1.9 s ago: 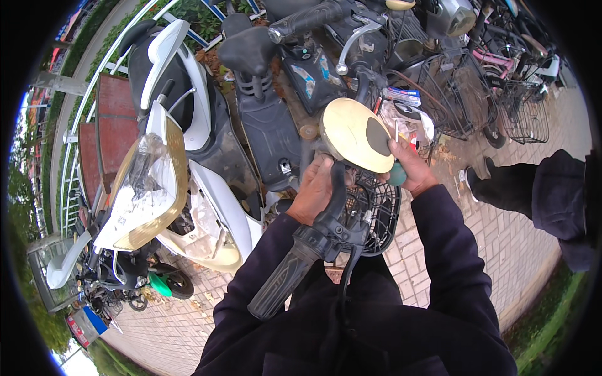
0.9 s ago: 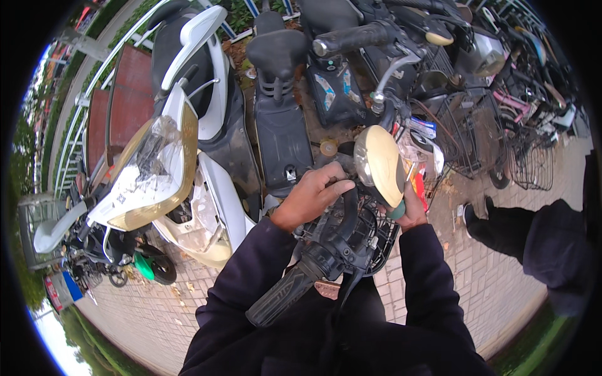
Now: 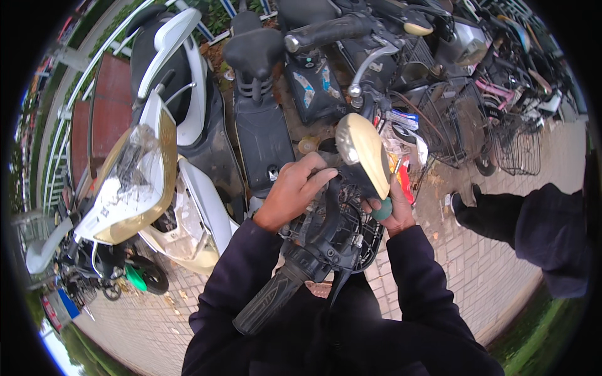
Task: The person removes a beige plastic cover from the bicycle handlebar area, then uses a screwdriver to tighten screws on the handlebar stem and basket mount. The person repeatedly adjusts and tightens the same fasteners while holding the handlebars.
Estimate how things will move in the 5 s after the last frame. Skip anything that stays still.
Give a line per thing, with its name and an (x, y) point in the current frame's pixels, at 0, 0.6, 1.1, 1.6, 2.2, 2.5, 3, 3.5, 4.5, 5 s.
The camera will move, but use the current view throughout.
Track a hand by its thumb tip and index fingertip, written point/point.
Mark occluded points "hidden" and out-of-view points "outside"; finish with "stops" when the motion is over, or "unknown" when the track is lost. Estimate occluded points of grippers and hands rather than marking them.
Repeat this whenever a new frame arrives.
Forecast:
beige oval headlight housing: (362, 156) (359, 149) (363, 143) (359, 145) (353, 149) (355, 152) (365, 157) (372, 151) (340, 134) (355, 135)
green-handled screwdriver: (383, 205) (385, 201) (389, 195) (382, 195) (385, 195) (385, 197) (389, 198) (399, 190) (396, 187) (389, 190)
left hand: (332, 174)/(321, 175) (332, 169)/(325, 170) (340, 163)/(328, 163) (325, 152)/(326, 140) (333, 146)/(337, 135) (338, 149)/(340, 134) (347, 154)/(354, 131) (351, 139)/(352, 119) (333, 161)/(304, 126) (343, 176)/(329, 126)
right hand: (397, 170)/(369, 162) (395, 166)/(371, 158) (398, 156)/(375, 155) (397, 159)/(375, 154) (393, 159)/(370, 156) (395, 160)/(371, 156) (398, 167)/(377, 154) (404, 157)/(381, 140) (396, 145)/(383, 149) (392, 129)/(366, 144)

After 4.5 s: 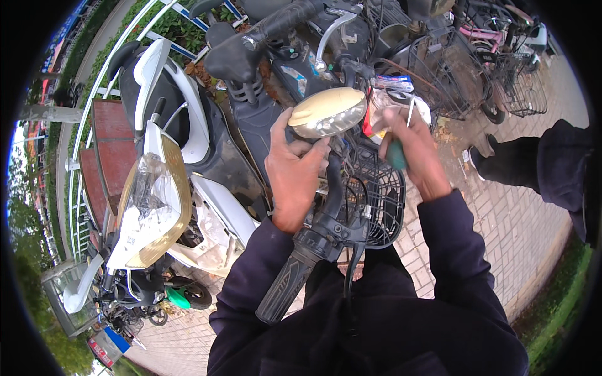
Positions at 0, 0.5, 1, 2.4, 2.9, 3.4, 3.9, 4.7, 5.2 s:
beige oval headlight housing: (327, 113) (341, 109) (343, 111) (336, 120) (335, 123) (333, 122) (338, 123) (342, 132) (328, 130)
green-handled screwdriver: (398, 150) (390, 155) (395, 153) (375, 152) hidden hidden hidden hidden hidden
left hand: (327, 140)/(292, 114) (341, 152)/(313, 107) (326, 162)/(322, 148) (329, 157)/(328, 152) (325, 160)/(325, 151) (326, 158)/(327, 153) (331, 106)/(329, 95) (341, 121)/(333, 96) (314, 132)/(309, 96)
right hand: (385, 109)/(376, 117) (374, 94)/(356, 115) (381, 98)/(361, 111) (347, 168)/(346, 144) (367, 164)/(376, 132) (358, 161)/(344, 107) (361, 165)/(352, 109) (357, 154)/(357, 126) (347, 177)/(366, 119)

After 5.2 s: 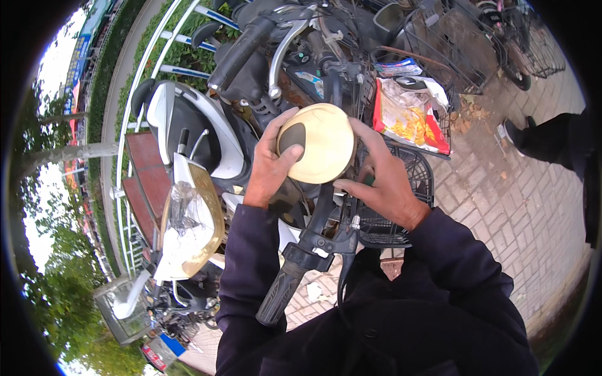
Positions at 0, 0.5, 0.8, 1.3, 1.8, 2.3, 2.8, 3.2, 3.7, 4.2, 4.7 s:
beige oval headlight housing: (316, 143) (306, 151) (306, 150) (308, 147) (312, 147) (312, 146) (310, 145) (305, 146) (310, 145) (310, 147) (315, 143)
green-handled screwdriver: hidden (367, 133) (336, 130) (338, 133) (343, 128) (339, 136) (338, 139) (336, 137) (337, 135) (340, 133) hidden
left hand: (304, 147)/(295, 111) (291, 97)/(307, 117) (295, 97)/(309, 122) (300, 93)/(316, 115) (310, 95)/(317, 122) (311, 94)/(319, 122) (311, 87)/(320, 120) (304, 88)/(313, 120) (311, 87)/(315, 116) (309, 89)/(313, 118) (317, 90)/(319, 120)
right hand: (342, 185)/(351, 123) (359, 135)/(350, 124) (334, 143)/(330, 131) (337, 140)/(331, 127) (343, 140)/(338, 128) (337, 144)/(341, 136) (341, 148)/(347, 134) (341, 146)/(346, 134) (341, 144)/(342, 132) (342, 140)/(343, 130) (348, 137)/(348, 129)

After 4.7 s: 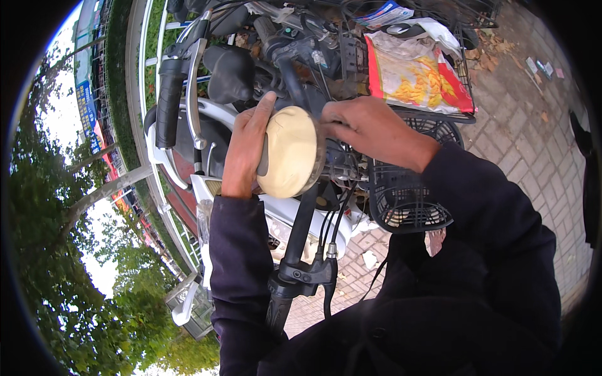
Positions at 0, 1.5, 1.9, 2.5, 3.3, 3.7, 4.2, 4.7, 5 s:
beige oval headlight housing: (291, 151) (290, 143) (282, 156) (285, 151) (271, 130) (294, 160) (308, 162) stops
green-handled screwdriver: hidden (370, 145) (371, 151) (381, 131) (397, 99) (382, 103) (507, 202) hidden hidden
black e-bike handlebar with stem and basket: (309, 197) (309, 188) (312, 178) (314, 175) (310, 172) (305, 174) (289, 178) (298, 175) (298, 175)
left hand: (272, 92)/(289, 122) (303, 183)/(271, 156) (297, 171)/(282, 123) (322, 165)/(281, 134) (312, 148)/(288, 137) (296, 146)/(280, 135) (299, 146)/(273, 129) (351, 206)/(340, 201) (371, 216)/(365, 213)
right hand: (326, 133)/(327, 120) (296, 122)/(311, 84) (284, 121)/(311, 75) (310, 74)/(338, 76) (291, 85)/(295, 60) (275, 103)/(309, 89) (496, 186)/(497, 164) (481, 193)/(480, 188) (477, 181)/(478, 179)

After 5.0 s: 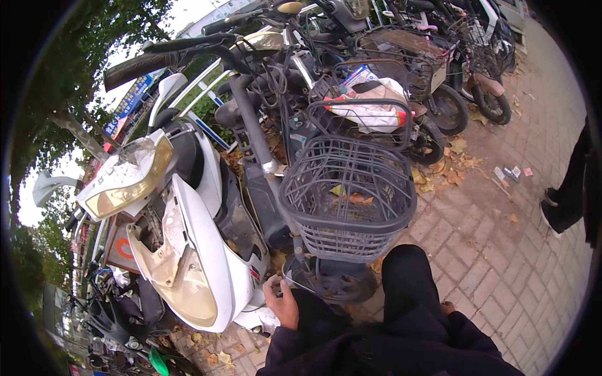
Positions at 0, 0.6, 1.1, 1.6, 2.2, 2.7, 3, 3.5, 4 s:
green-handled screwdriver: hidden hidden (444, 283) (404, 91) (313, 62) (308, 64) (294, 55) (282, 53) (283, 45)
left hand: (283, 282)/(277, 277) (259, 250)/(253, 244) (225, 136)/(212, 122) (239, 74)/(234, 57) (247, 66)/(239, 45) (243, 72)/(239, 55) (238, 73)/(234, 52) (236, 73)/(231, 51) (245, 59)/(241, 63)
right hand: (435, 307)/(437, 307) (431, 309)/(432, 311) (441, 271)/(443, 272) (373, 65)/(376, 75) (282, 55)/(290, 58) (289, 67)/(289, 66) (284, 62)/(283, 56) (274, 66)/(272, 65) (274, 59)/(274, 62)

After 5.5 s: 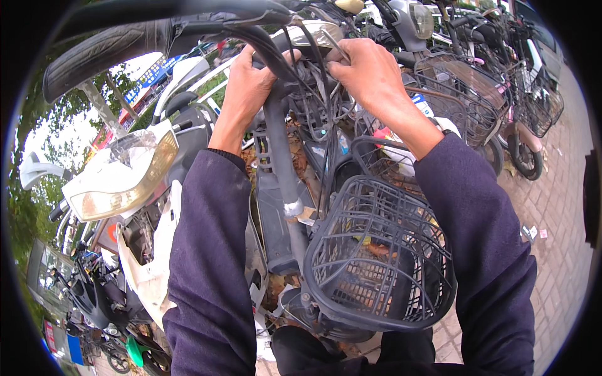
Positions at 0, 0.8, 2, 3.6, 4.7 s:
green-handled screwdriver: (338, 50) (349, 50) (365, 88) (437, 349) (441, 331)
black e-bike handlebar with stem and basket: (284, 70) (291, 67) (285, 72) (268, 150) (268, 150)
left hand: (299, 56)/(283, 55) (292, 55)/(287, 56) (294, 42)/(292, 37) (294, 330)/(289, 321) (320, 339)/(321, 333)
right hand: (335, 65)/(338, 61) (322, 66)/(325, 68) (322, 65)/(331, 66) (432, 348)/(431, 350) (436, 334)/(440, 330)

